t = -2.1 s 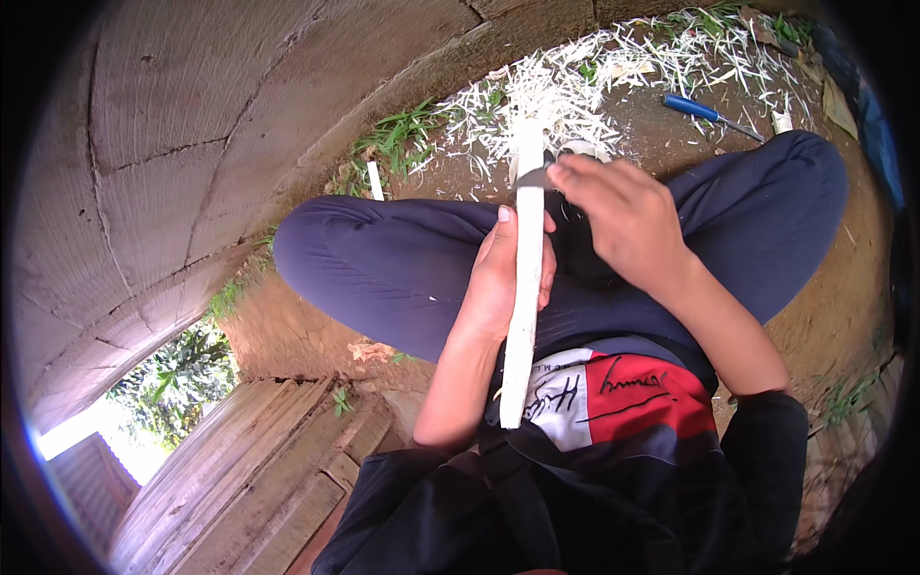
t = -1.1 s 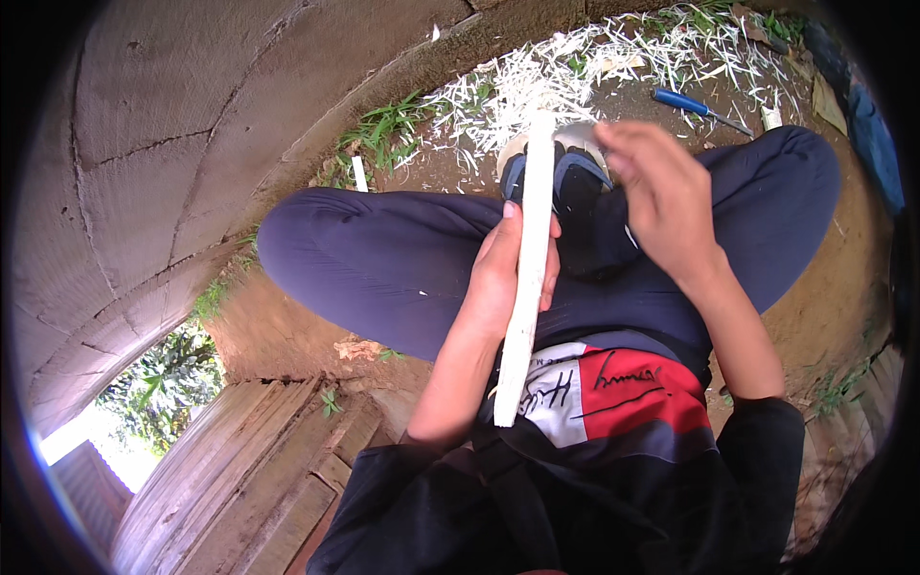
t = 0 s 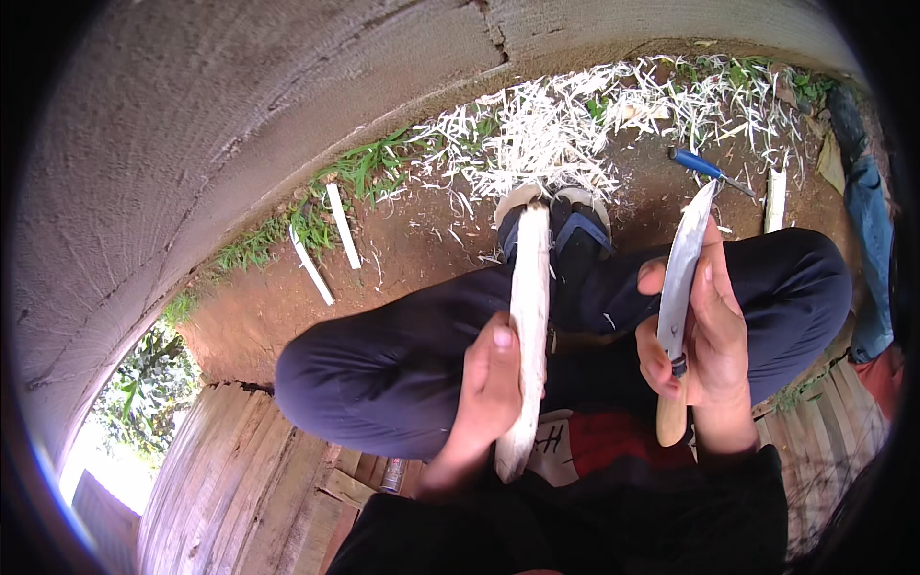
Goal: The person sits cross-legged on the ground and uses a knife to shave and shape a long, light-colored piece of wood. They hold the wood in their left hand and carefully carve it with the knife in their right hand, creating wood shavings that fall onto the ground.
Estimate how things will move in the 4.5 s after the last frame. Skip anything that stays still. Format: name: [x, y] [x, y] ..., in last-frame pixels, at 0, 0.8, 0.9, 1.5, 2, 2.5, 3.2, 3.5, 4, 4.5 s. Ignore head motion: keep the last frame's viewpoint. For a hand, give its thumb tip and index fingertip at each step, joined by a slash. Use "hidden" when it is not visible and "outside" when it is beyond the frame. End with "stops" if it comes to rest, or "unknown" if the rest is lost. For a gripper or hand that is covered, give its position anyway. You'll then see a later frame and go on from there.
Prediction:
long pale wooden stick: [528, 339] hidden hidden [312, 547] [381, 472] [417, 440] [426, 457] [404, 467] [434, 466] [427, 467]
knife with wooden handle: [674, 319] [840, 382] [848, 385] hidden [467, 510] [491, 405] [503, 420] [513, 445] [535, 454] [532, 439]

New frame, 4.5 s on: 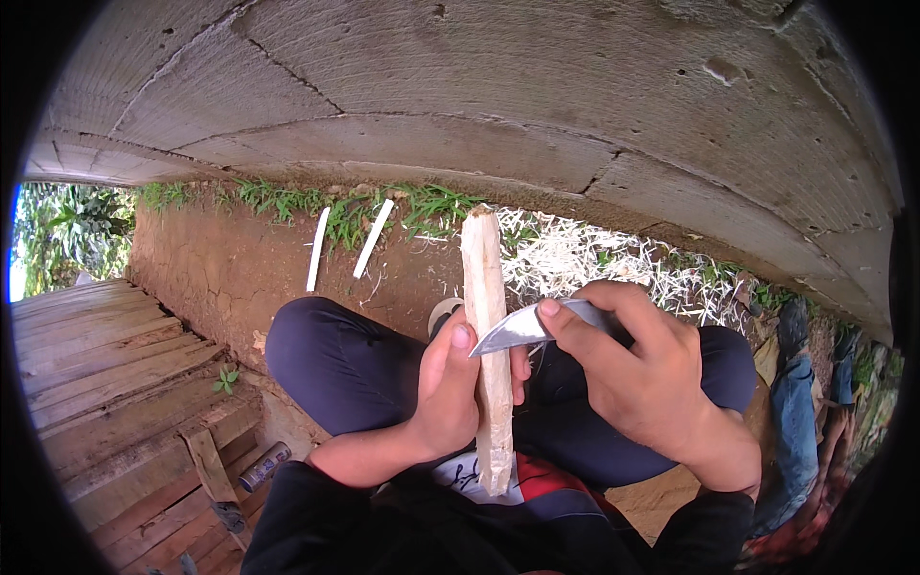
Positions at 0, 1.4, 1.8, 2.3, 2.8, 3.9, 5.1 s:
long pale wooden stick: [490, 351] [492, 351] [482, 350] [466, 354] [465, 348] [482, 378] [474, 351]
knife with wooden handle: [586, 322] [627, 290] [576, 321] [630, 269] [593, 300] [576, 337] [556, 340]
left hand: [453, 321]/[513, 327] [453, 318]/[513, 327] [440, 306]/[509, 335] [415, 312]/[494, 336] [423, 314]/[496, 338] [437, 305]/[495, 404] [433, 300]/[497, 353]
right hand: [587, 343]/[546, 310] [638, 307]/[609, 259] [582, 340]/[536, 301] [622, 290]/[590, 237] [581, 318]/[552, 268] [581, 347]/[539, 320] [557, 359]/[520, 335]

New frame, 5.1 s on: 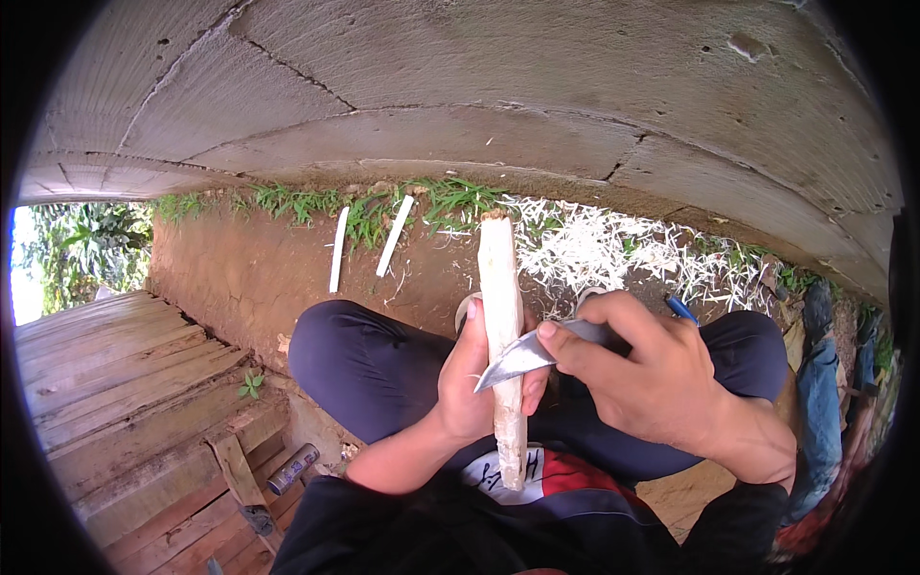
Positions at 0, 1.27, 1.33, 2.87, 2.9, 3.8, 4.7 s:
long pale wooden stick: [505, 351] [550, 395] [528, 364] [399, 317] [396, 318] [615, 314] [524, 358]
knife with wooden handle: [589, 336] [696, 202] [657, 258] [625, 309] [623, 306] [670, 310] [606, 331]
left hand: [459, 300]/[528, 351] [516, 343]/[565, 409] [490, 309]/[554, 368] [280, 313]/[335, 289] [277, 316]/[332, 292] [535, 325]/[584, 305] [483, 323]/[548, 330]
right hand: [590, 355]/[552, 334] [674, 227]/[667, 183] [650, 275]/[642, 231] [609, 322]/[601, 266] [606, 323]/[599, 265] [674, 305]/[656, 285] [603, 353]/[558, 300]

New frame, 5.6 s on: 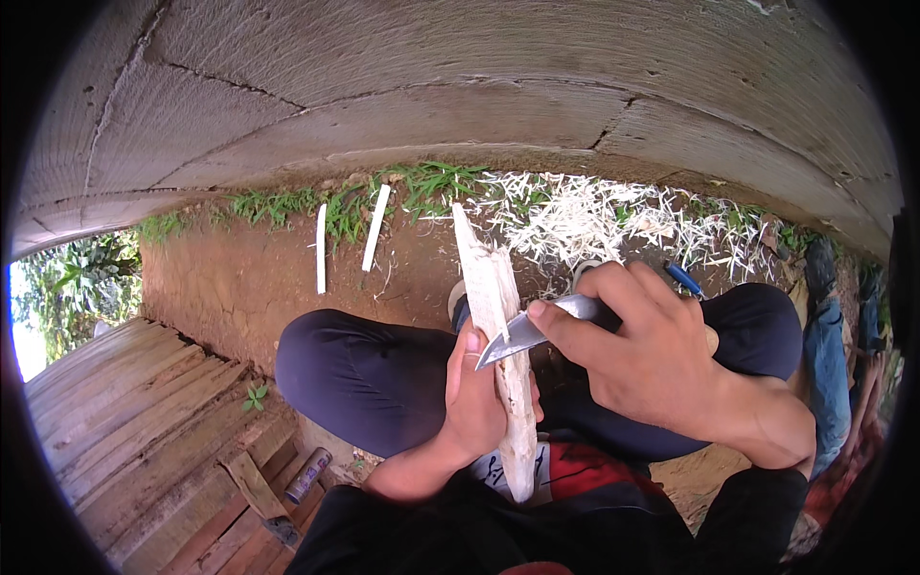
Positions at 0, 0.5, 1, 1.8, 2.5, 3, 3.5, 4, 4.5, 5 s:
long pale wooden stick: [507, 356] [504, 361] [561, 383] [529, 367] [518, 374] [509, 372] [500, 375] [482, 382] [534, 396] [509, 374]
knife with wooden handle: [592, 313] [582, 342] [663, 168] [611, 276] [600, 308] [612, 315] [605, 312] [581, 365] [688, 183] [593, 353]
left hand: [470, 333]/[526, 337] [456, 334]/[523, 332] [502, 366]/[557, 368] [487, 359]/[550, 369] [467, 347]/[538, 359] [457, 353]/[539, 362] [458, 357]/[546, 382] [458, 348]/[519, 367] [519, 394]/[560, 425] [467, 336]/[544, 356]
right hand: [598, 319]/[557, 290] [585, 363]/[541, 341] [647, 234]/[625, 188] [634, 266]/[599, 231] [600, 341]/[559, 311] [605, 325]/[583, 293] [609, 302]/[576, 275] [576, 386]/[523, 370] [666, 243]/[645, 197] [589, 376]/[542, 358]

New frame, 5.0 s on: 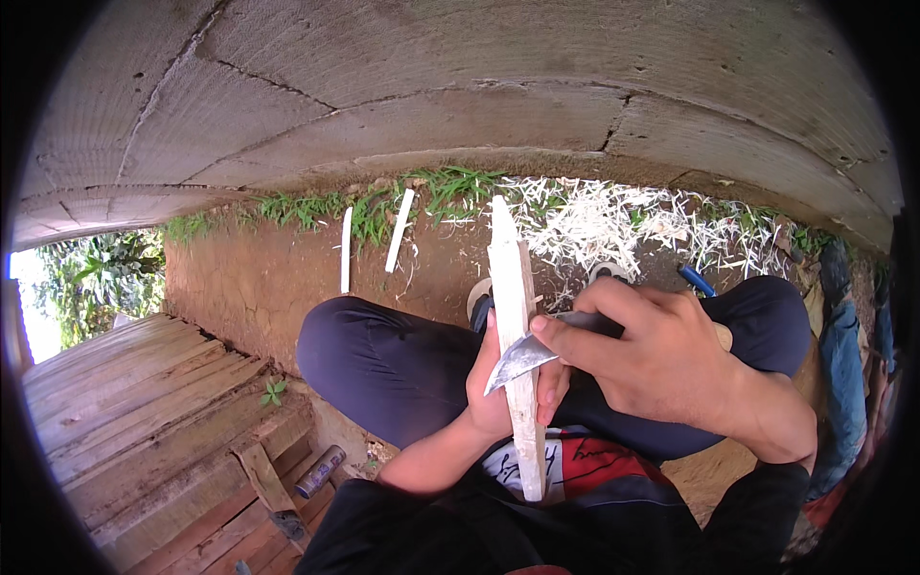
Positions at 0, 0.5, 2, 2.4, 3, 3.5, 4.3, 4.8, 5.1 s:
long pale wooden stick: [517, 351] [507, 343] [520, 339] [523, 339] [555, 351] [532, 341] [535, 346] [524, 362] [494, 356]
knife with wooden handle: [597, 328] [592, 318] [607, 319] [610, 316] [619, 294] [605, 336] [607, 317] [611, 277] [583, 277]
left hand: [479, 314]/[551, 333] [455, 313]/[537, 334] [471, 308]/[537, 317] [477, 307]/[550, 345] [512, 328]/[575, 346] [488, 314]/[556, 331] [487, 327]/[566, 352] [474, 322]/[548, 346] [443, 303]/[517, 332]
right hand: [594, 352]/[547, 330] [592, 334]/[558, 309] [557, 367]/[578, 296] [550, 359]/[603, 304] [547, 355]/[612, 295] [542, 379]/[604, 325] [544, 375]/[610, 304] [537, 335]/[604, 259] [507, 325]/[579, 264]

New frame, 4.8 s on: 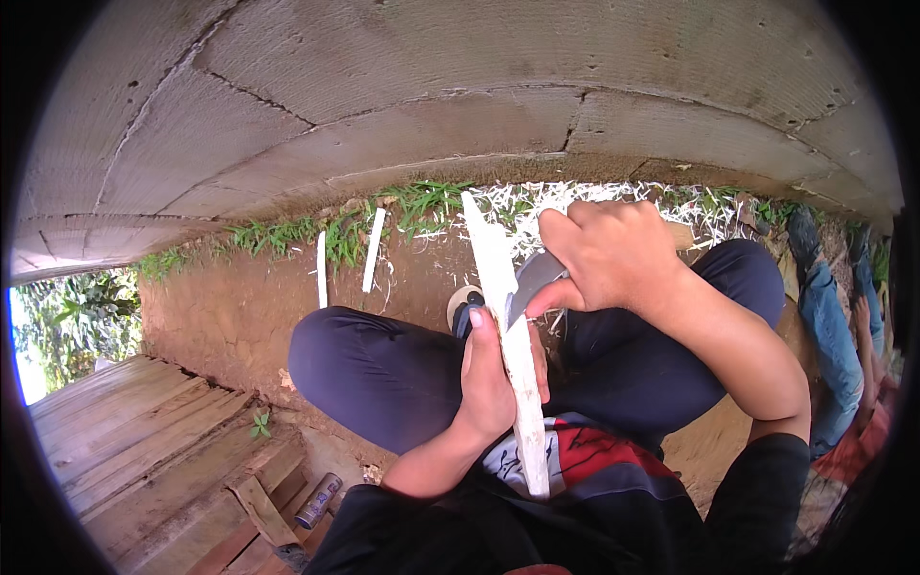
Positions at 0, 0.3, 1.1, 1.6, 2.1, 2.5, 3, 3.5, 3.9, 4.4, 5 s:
long pale wooden stick: [515, 345] [485, 342] [386, 273] [421, 236] [420, 232] [438, 236] [439, 228] [415, 241] [406, 241] [411, 238] [413, 236]
knife with wooden handle: [586, 256] [561, 256] [591, 159] [527, 206] [531, 269] [513, 222] [534, 247] [518, 226] [516, 244] [492, 221] [492, 227]
left hand: [463, 311]/[535, 328] [432, 296]/[505, 318] [272, 155]/[328, 150] [309, 131]/[380, 125] [309, 128]/[381, 133] [305, 120]/[378, 127] [310, 121]/[382, 127] [290, 114]/[380, 136] stops
right hand: [524, 317]/[577, 241] [496, 307]/[555, 248] [559, 201]/[520, 162] [495, 259]/[517, 237] [495, 309]/[514, 302] [476, 287]/[496, 274] [486, 299]/[515, 277] [480, 293]/[510, 266] [476, 305]/[507, 278] [456, 276]/[475, 245] [463, 268]/[449, 230]

